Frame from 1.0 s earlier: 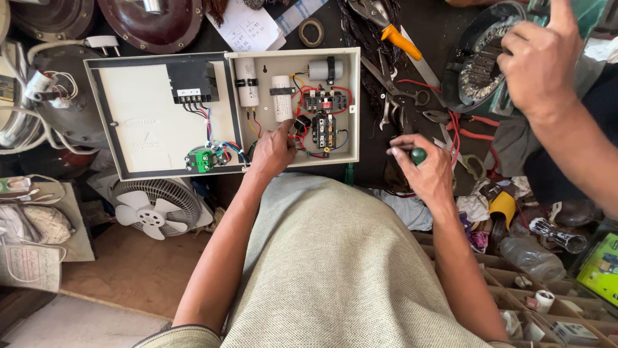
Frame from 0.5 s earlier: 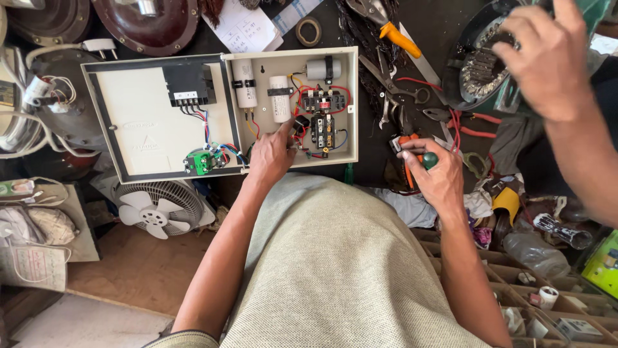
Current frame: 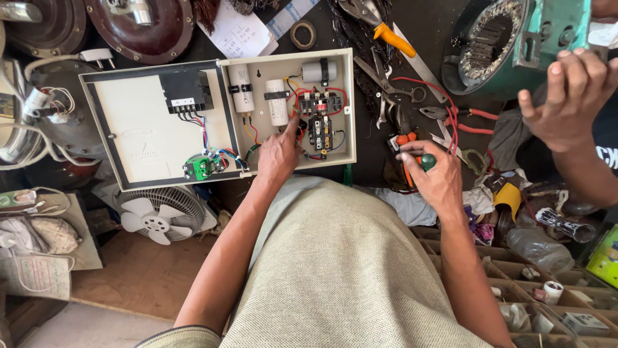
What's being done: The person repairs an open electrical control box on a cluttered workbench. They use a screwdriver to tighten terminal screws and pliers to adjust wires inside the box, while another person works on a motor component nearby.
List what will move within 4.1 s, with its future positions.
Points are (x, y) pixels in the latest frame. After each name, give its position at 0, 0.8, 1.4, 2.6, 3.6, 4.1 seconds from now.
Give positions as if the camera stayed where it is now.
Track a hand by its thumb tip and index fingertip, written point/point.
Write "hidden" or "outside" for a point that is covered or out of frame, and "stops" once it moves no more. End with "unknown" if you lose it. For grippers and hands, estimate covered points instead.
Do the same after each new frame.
long green-handled screwdriver: (426, 161) (465, 179) (466, 164) (371, 105) stops
green screwdriver with yellow shaft sleeve: (347, 175) (347, 175) (347, 175) (340, 168) (381, 196) (343, 183)
left hand: (299, 149)/(295, 111) (299, 149)/(291, 105) (295, 149)/(291, 112) (261, 113)/(264, 107) (275, 129)/(279, 114) (274, 133)/(278, 117)
right hand: (405, 154)/(405, 147) (439, 161)/(444, 146) (519, 192)/(510, 190) (333, 174)/(352, 155) (381, 208)/(409, 206) (341, 190)/(360, 190)

